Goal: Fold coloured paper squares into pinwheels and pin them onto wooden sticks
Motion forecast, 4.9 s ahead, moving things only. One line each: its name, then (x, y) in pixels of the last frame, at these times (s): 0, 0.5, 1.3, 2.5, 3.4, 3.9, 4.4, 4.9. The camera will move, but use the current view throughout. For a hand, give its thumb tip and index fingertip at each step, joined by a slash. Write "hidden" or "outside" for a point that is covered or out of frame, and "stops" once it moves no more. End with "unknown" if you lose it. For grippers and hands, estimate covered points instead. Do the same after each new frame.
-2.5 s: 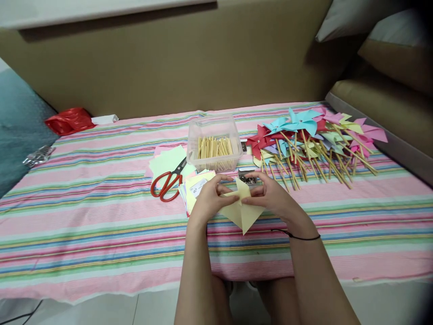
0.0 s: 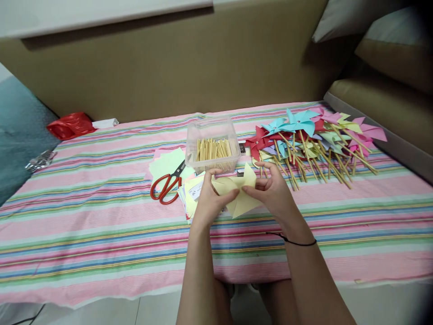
pale yellow pinwheel paper: (241, 191) (239, 191) (218, 174) (231, 174) (240, 175) (243, 192) (242, 193) (236, 184)
left hand: (241, 190)/(223, 173) (237, 190)/(220, 173) (214, 172)/(194, 172) (233, 176)/(207, 171) (237, 178)/(213, 167) (245, 192)/(225, 176) (243, 192)/(224, 176) (236, 184)/(214, 173)
right hand: (241, 186)/(255, 166) (241, 188)/(254, 166) (246, 183)/(240, 178) (238, 176)/(243, 177) (242, 176)/(268, 154) (243, 193)/(253, 162) (243, 192)/(254, 162) (238, 184)/(256, 157)

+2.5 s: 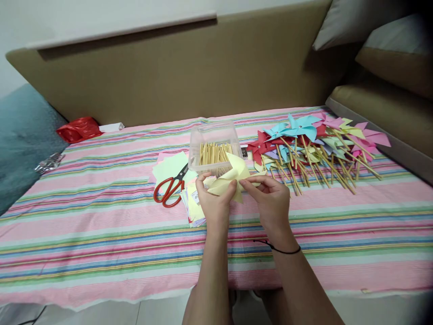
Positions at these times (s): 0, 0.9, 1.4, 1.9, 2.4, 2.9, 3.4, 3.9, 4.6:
pale yellow pinwheel paper: (234, 178) (242, 179) (246, 196) (245, 197) (239, 188) (240, 188) (216, 178) (222, 177) (231, 175)
left hand: (236, 180)/(210, 174) (240, 182)/(216, 171) (248, 196)/(228, 180) (246, 196)/(226, 180) (239, 188)/(217, 177) (239, 187)/(217, 177) (214, 177)/(195, 181) (223, 178)/(200, 179) (233, 179)/(209, 179)
right hand: (241, 180)/(246, 181) (245, 180)/(270, 159) (245, 197)/(256, 166) (246, 197)/(257, 167) (241, 188)/(259, 161) (243, 188)/(257, 164) (234, 194)/(232, 186) (233, 184)/(232, 184) (237, 181)/(240, 183)

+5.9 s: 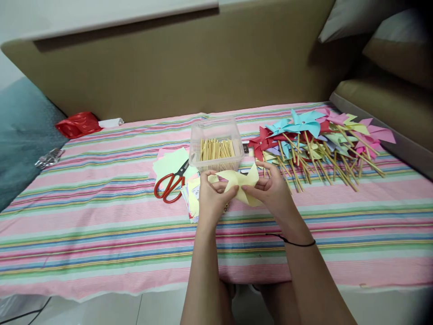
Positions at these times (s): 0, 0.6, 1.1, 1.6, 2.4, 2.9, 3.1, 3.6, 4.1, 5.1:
pale yellow pinwheel paper: (240, 185) (241, 185) (241, 185) (242, 186) (240, 173) (243, 184) (243, 185) (244, 186) (242, 187) (213, 180)
left hand: (239, 185)/(217, 176) (240, 186)/(220, 171) (241, 187)/(220, 171) (243, 184)/(222, 171) (240, 175)/(216, 172) (243, 184)/(220, 173) (243, 186)/(221, 173) (244, 187)/(222, 173) (241, 186)/(219, 173) (213, 179)/(192, 173)
right hand: (242, 187)/(255, 165) (241, 187)/(257, 166) (241, 188)/(256, 165) (243, 188)/(257, 165) (250, 173)/(262, 159) (244, 187)/(258, 159) (246, 185)/(258, 160) (245, 184)/(260, 159) (244, 187)/(258, 159) (257, 181)/(253, 183)

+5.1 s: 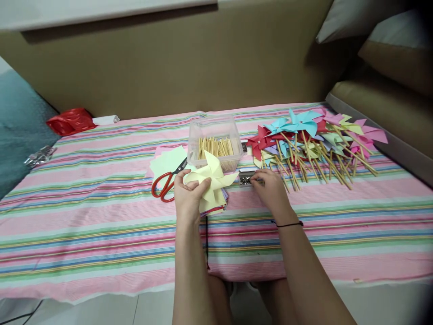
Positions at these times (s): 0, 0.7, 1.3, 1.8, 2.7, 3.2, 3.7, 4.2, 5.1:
pale yellow pinwheel paper: (212, 179) (218, 179) (223, 179) (228, 178) (229, 175) stops
small metal thumbtack: hidden (260, 167) (262, 169) (255, 168) (231, 180) (231, 179) (234, 179) stops
left hand: (211, 177)/(190, 171) (217, 178)/(196, 171) (224, 180)/(201, 171) (228, 179)/(206, 171) (230, 180)/(210, 170) (227, 179)/(206, 169) (229, 179)/(207, 167) (232, 180)/(208, 166) (233, 178)/(209, 167)
right hand: (255, 180)/(251, 182) (262, 171)/(260, 173) (264, 167)/(265, 170) (256, 169)/(255, 168) (236, 179)/(236, 182) stops

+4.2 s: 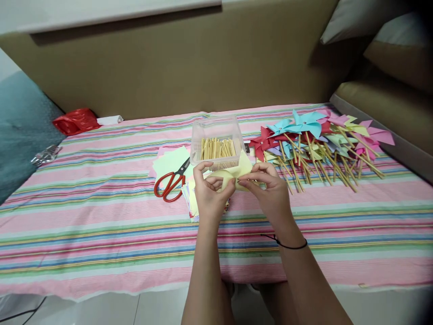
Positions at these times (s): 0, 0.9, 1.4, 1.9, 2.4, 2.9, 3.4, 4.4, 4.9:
pale yellow pinwheel paper: (235, 175) (235, 175) (237, 177) (240, 180) (241, 181) (241, 182) (242, 183) (243, 182) (238, 179)
right hand: (240, 180)/(239, 178) (241, 178)/(240, 180) (240, 181)/(258, 169) (241, 184)/(258, 162) (243, 185)/(259, 162) (242, 185)/(260, 164) (241, 185)/(259, 162) (244, 183)/(262, 157) (244, 182)/(259, 159)

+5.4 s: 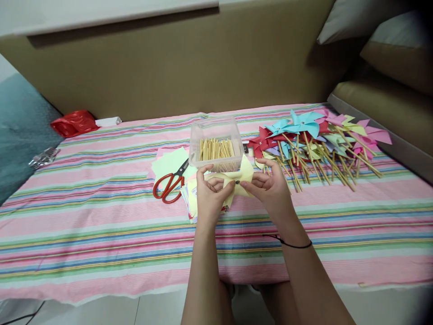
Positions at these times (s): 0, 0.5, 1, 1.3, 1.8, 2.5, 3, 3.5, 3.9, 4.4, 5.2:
pale yellow pinwheel paper: (237, 180) (236, 175) (237, 176) (237, 177) (235, 178) (239, 179) (242, 180) (191, 188) (182, 192) (181, 190) (204, 192)
left hand: (236, 180)/(213, 168) (238, 180)/(215, 168) (240, 180)/(216, 168) (240, 183)/(215, 165) (237, 183)/(214, 167) (240, 182)/(218, 166) (242, 185)/(219, 167) (184, 184)/(170, 177) (175, 189)/(162, 181) (173, 187)/(163, 179) (199, 184)/(187, 168)
right hand: (242, 181)/(257, 162) (240, 180)/(241, 183) (242, 178)/(242, 184) (243, 179)/(242, 185) (240, 181)/(240, 185) (240, 182)/(256, 159) (243, 182)/(254, 162) (228, 156)/(227, 156) (204, 149)/(207, 146) (206, 157)/(211, 156) (231, 184)/(226, 192)

